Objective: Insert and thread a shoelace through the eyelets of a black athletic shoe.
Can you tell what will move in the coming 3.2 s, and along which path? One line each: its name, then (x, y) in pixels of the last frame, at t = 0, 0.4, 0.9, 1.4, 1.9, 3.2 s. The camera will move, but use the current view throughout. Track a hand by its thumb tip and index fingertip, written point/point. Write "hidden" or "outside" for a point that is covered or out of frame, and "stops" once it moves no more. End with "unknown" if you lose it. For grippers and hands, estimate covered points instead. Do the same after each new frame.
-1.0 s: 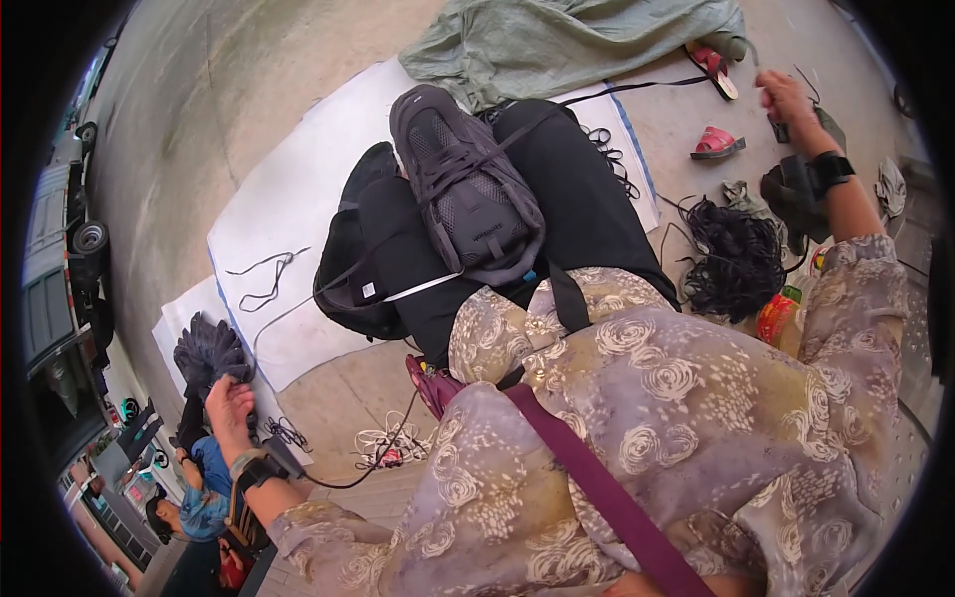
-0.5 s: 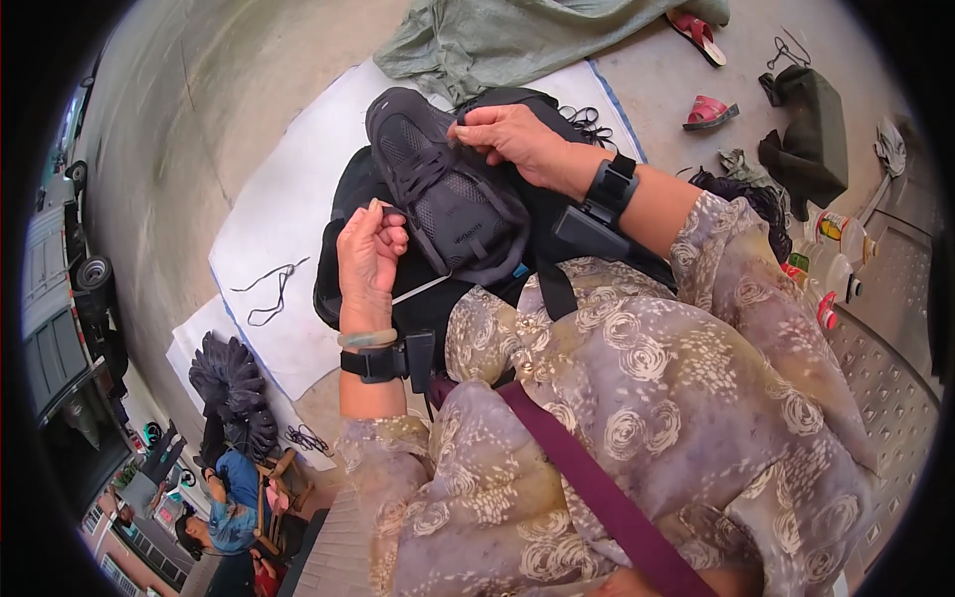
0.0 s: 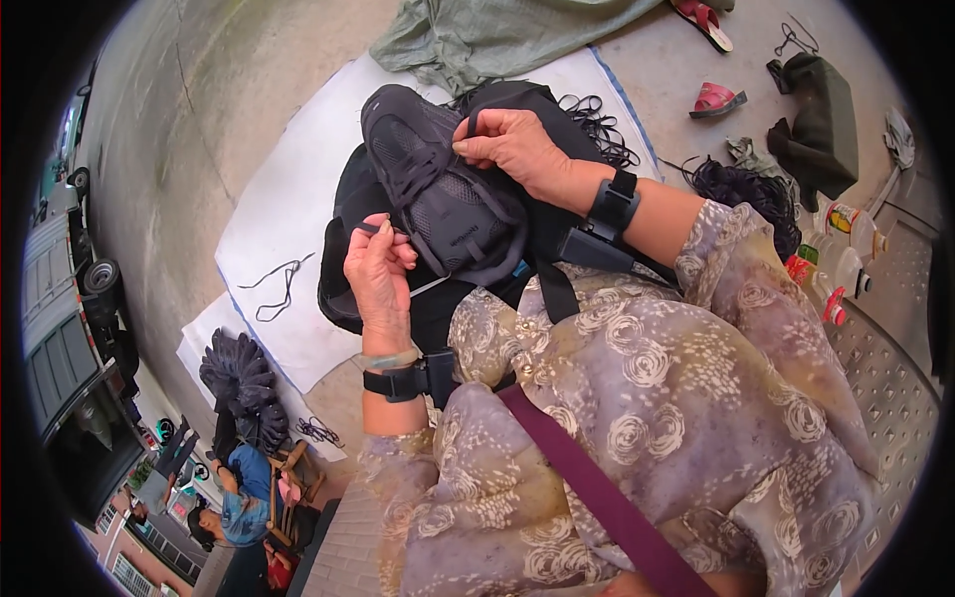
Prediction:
black athletic shoe: (440, 182) (447, 178) (456, 174) (458, 169) (464, 166) (434, 144)
black shoelace: (424, 170) (426, 171) (419, 176) (403, 191) stops
left hand: (383, 224)/(384, 224) (386, 221)/(385, 220) (385, 201)/(377, 192) (390, 197)/(381, 189) (399, 190)/(389, 179) (410, 228)/(405, 204)
right hand: (456, 147)/(455, 144) (462, 147)/(462, 143) (465, 156)/(478, 146) (440, 194)/(424, 182) (441, 191)/(427, 177) (422, 207)/(429, 202)

